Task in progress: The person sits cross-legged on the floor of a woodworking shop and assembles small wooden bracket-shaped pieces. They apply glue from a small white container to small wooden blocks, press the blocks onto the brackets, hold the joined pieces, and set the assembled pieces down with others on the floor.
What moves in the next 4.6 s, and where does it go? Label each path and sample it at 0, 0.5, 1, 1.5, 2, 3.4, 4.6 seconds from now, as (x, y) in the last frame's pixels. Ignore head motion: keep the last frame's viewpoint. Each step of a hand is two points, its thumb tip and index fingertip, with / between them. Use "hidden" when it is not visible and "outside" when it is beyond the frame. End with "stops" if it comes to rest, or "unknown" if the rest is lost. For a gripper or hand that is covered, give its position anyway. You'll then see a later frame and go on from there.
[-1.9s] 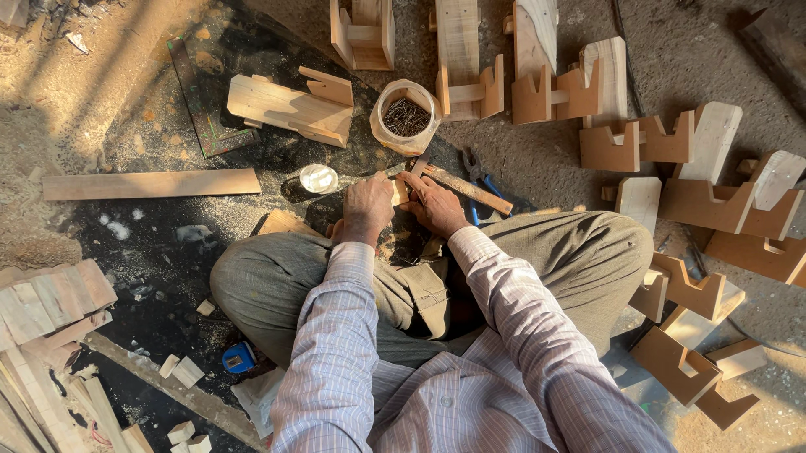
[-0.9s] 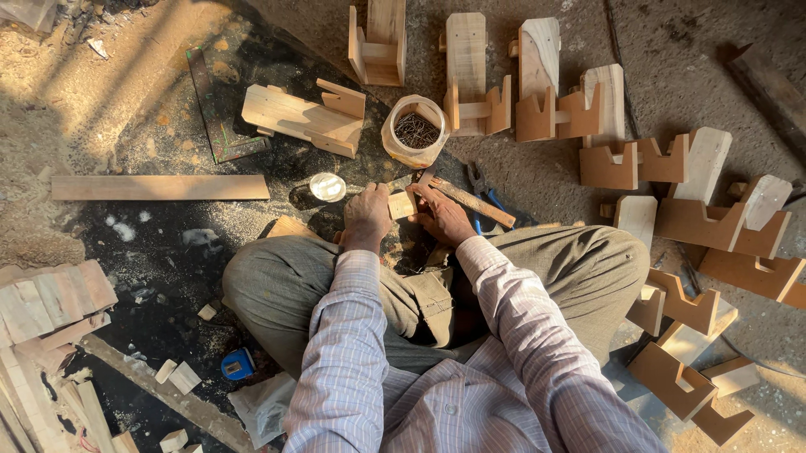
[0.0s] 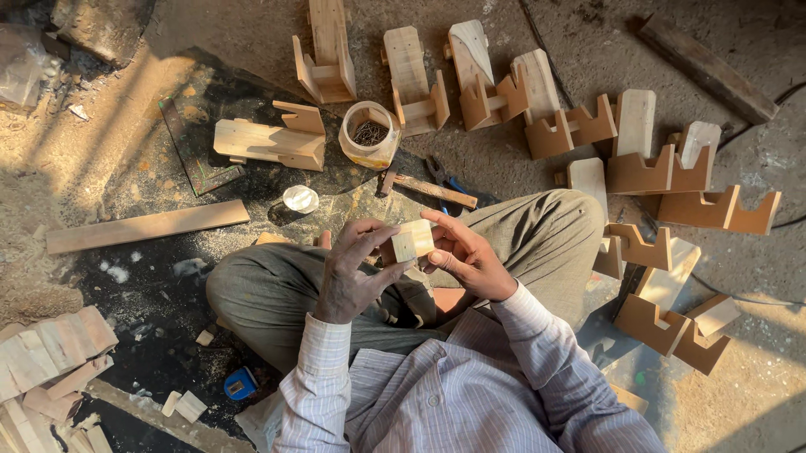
wooden block with a small cube attached: (411, 240) (424, 284) (433, 301) (448, 302) (633, 337) (677, 399) (692, 396)
left hand: (408, 265)/(396, 228) (415, 297)/(400, 260) (424, 307)/(412, 269) (440, 310)/(422, 258) (456, 303)/(453, 231) (397, 258)/(391, 211) (448, 274)/(449, 232)
right hand: (434, 256)/(423, 215) (432, 292)/(425, 236) (441, 302)/(434, 243) (459, 301)/(452, 245) (597, 356)/(622, 310) (671, 404)/(675, 403) (618, 315)/(604, 320)

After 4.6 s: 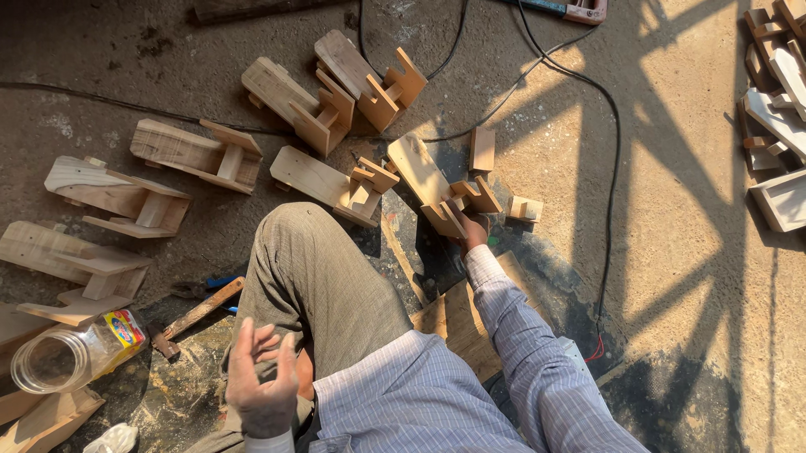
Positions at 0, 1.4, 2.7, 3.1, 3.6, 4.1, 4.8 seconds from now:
rectangular wooden block: (458, 205) (484, 233) (195, 355) (196, 343) (185, 356) stops
wooden bracket with notched sides: (437, 187) (435, 189) (377, 194) stops
left hand: (290, 339)/(249, 317) (451, 245)/(449, 218) (277, 417)/(243, 423) (267, 421)/(236, 431) outside outside outside
right hand: (446, 197)/(448, 205) (482, 227)/(477, 223) (221, 322)/(215, 304) (234, 283)/(216, 266) (219, 262)/(210, 241) (218, 261)/(210, 240) (245, 279)/(229, 261)

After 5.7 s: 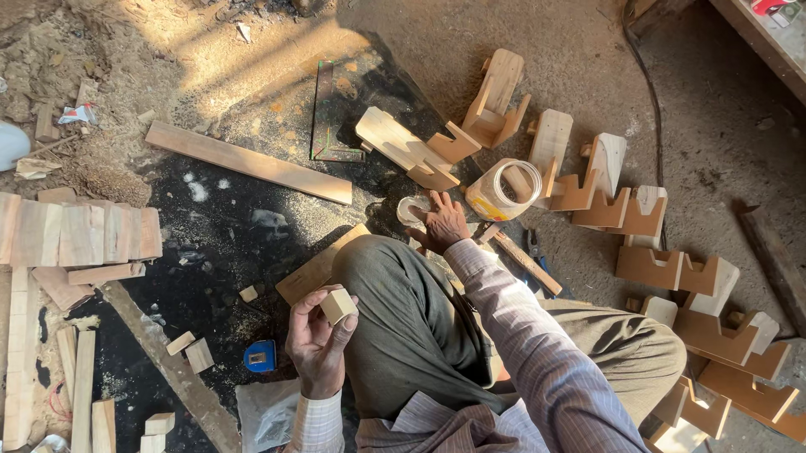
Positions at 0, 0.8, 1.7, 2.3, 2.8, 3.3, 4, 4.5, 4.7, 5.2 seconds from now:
small wooden cube: (339, 306) (342, 305) (367, 303) (410, 322) (416, 326) (421, 326) (426, 319) (447, 282) (459, 255) hidden
left hand: (350, 321)/(326, 295) (354, 322)/(329, 294) (373, 324)/(352, 286) (414, 350)/(397, 301) (417, 357)/(404, 307) (420, 356)/(410, 305) (426, 348)/(418, 299) (449, 306)/(438, 264) (462, 269)/(460, 241) (436, 267)/(444, 251)
right hand: (403, 231)/(406, 205) (402, 234)/(411, 202) (450, 285)/(441, 251) (448, 356)/(430, 340) (444, 369)/(438, 334) (445, 329)/(432, 301) (447, 336)/(453, 303) (502, 303)/(529, 267) (513, 286)/(544, 251) (517, 274)/(550, 250)

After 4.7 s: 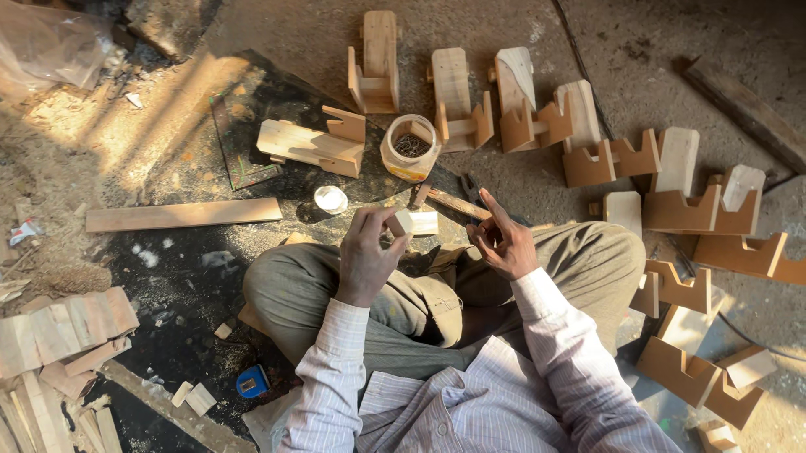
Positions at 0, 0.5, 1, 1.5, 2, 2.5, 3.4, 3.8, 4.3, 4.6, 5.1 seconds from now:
left hand: (408, 234)/(394, 209) (404, 241)/(406, 223) (403, 241)/(405, 218) (401, 233)/(402, 222) (402, 232)/(403, 224) (391, 243)/(389, 215) (407, 243)/(399, 218) (402, 234)/(398, 227) (402, 234)/(397, 227) (401, 229)/(398, 225) (404, 239)/(400, 216)
right hand: (469, 231)/(485, 187) (470, 219)/(495, 183) (467, 221)/(494, 184) (467, 223)/(494, 184) (465, 223)/(492, 185) (471, 222)/(498, 186) stops

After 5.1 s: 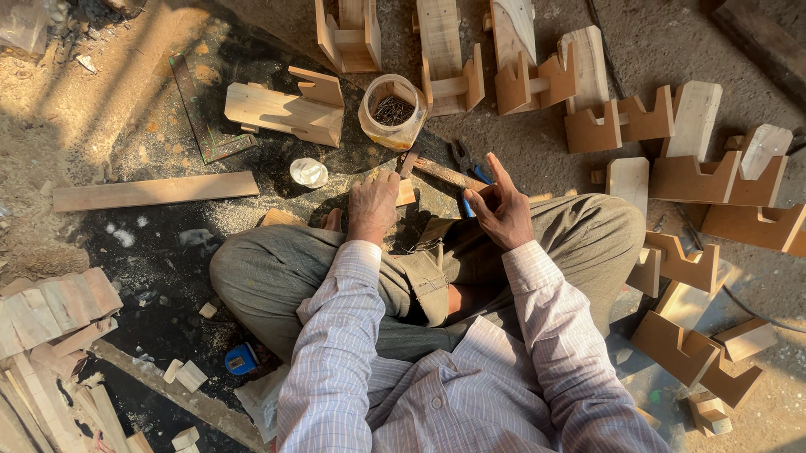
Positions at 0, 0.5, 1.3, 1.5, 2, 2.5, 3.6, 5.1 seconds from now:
rectangular wooden block: (402, 191) (401, 192) (407, 193) (407, 193) (406, 192) (401, 195) (472, 251) (586, 356)
left hand: (395, 209)/(390, 185) (379, 194)/(374, 182) (399, 200)/(396, 190) (396, 197)/(394, 190) (396, 196)/(395, 190) (384, 205)/(383, 183) (455, 245)/(471, 225) (411, 237)/(421, 196)
right hand: (466, 194)/(495, 153) (470, 193)/(501, 152) (469, 195)/(497, 154) (468, 195)/(495, 153) (466, 195)/(494, 154) (466, 196)/(493, 155) (501, 251)/(514, 203) (612, 366)/(620, 372)

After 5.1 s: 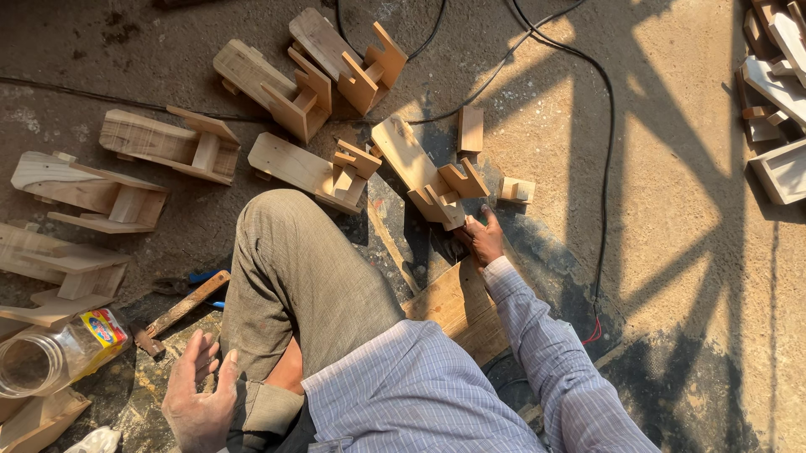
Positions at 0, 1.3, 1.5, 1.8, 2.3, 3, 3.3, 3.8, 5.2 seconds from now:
rectangular wooden block: (345, 180) (345, 180) (345, 180) (352, 180) (357, 179) (366, 186) (374, 185) (353, 193) (218, 291)
left hand: (233, 357)/(197, 331) (235, 353)/(201, 335) (233, 354)/(200, 337) (229, 343)/(195, 328) (355, 216)/(351, 193) (355, 217)/(353, 209) (353, 215)/(351, 204) (323, 248)/(318, 235) outside
right hand: (468, 213)/(483, 203) (452, 235)/(460, 215) (402, 204)/(409, 193) (362, 173)/(376, 187) (355, 175)/(375, 175) (371, 187)/(373, 184) (386, 186)/(385, 181) (366, 200)/(361, 147) (249, 263)/(208, 238)

